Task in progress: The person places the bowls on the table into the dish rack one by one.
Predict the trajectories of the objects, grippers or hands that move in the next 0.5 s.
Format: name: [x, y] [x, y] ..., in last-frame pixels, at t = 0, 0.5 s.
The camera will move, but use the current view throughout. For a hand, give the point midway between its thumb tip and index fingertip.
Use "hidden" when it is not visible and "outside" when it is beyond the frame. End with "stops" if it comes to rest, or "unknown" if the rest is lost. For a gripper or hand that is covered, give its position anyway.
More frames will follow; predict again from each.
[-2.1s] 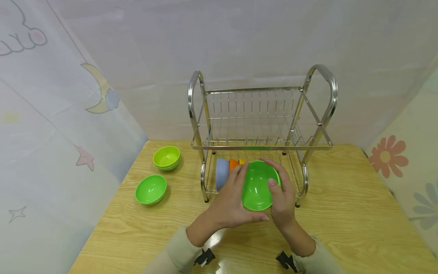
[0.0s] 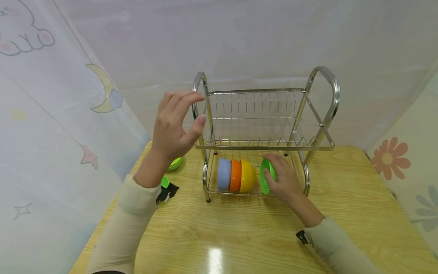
left hand: [207, 106] [209, 85]

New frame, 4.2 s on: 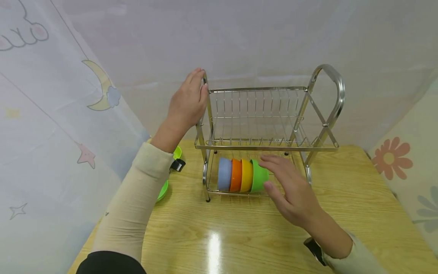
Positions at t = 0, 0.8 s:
right hand: [267, 172] [312, 142]

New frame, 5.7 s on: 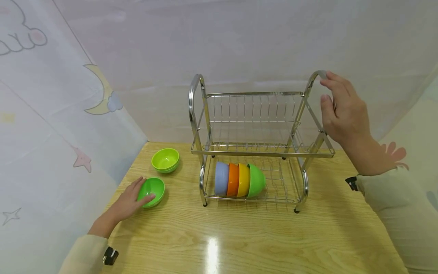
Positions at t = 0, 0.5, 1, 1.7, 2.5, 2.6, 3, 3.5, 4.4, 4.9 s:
green plastic bowl: [150, 193] [150, 192] [150, 193] [153, 192] [155, 190] [155, 188] [156, 185] [166, 183] [202, 187] [229, 190]
left hand: [152, 187] [152, 193] [152, 195] [155, 193] [156, 191] [156, 189] [158, 186] [169, 183] [207, 187] [230, 193]
right hand: [331, 86] [331, 86] [331, 87] [331, 88] [332, 88] [331, 88] [330, 87] [332, 98] [278, 168] [259, 183]

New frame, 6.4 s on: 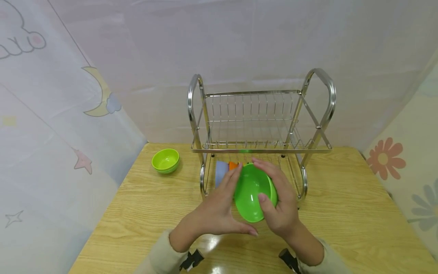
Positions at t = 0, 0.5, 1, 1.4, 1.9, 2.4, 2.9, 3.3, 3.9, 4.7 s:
green plastic bowl: [255, 192] [268, 189] [283, 185] [285, 180] [280, 178] [274, 179] [270, 180] [267, 180] [265, 181] [263, 180]
left hand: [254, 199] [243, 186] [223, 164] [218, 136] [214, 107] [212, 88] [212, 83] [211, 79] stops
right hand: [263, 181] [273, 179] [288, 175] [289, 170] [281, 168] [273, 168] [267, 168] [264, 168] [261, 167] [261, 164]

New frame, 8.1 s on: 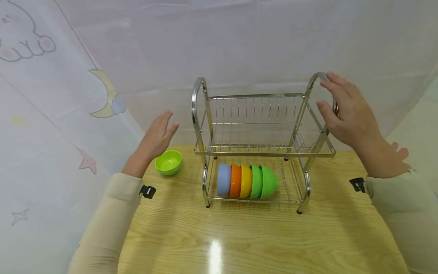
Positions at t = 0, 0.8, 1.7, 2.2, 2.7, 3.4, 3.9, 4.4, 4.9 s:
lime yellow-green plastic bowl: [168, 161] [168, 161] [171, 160] [171, 160] [171, 160] [170, 160] [169, 155] [165, 148] [160, 146]
left hand: [179, 117] [174, 145] [172, 159] [172, 161] [172, 160] [170, 159] [169, 154] [166, 147] [162, 143]
right hand: [326, 92] [330, 91] [330, 91] [329, 92] [330, 91] [330, 91] [331, 90] [334, 94] [329, 114]

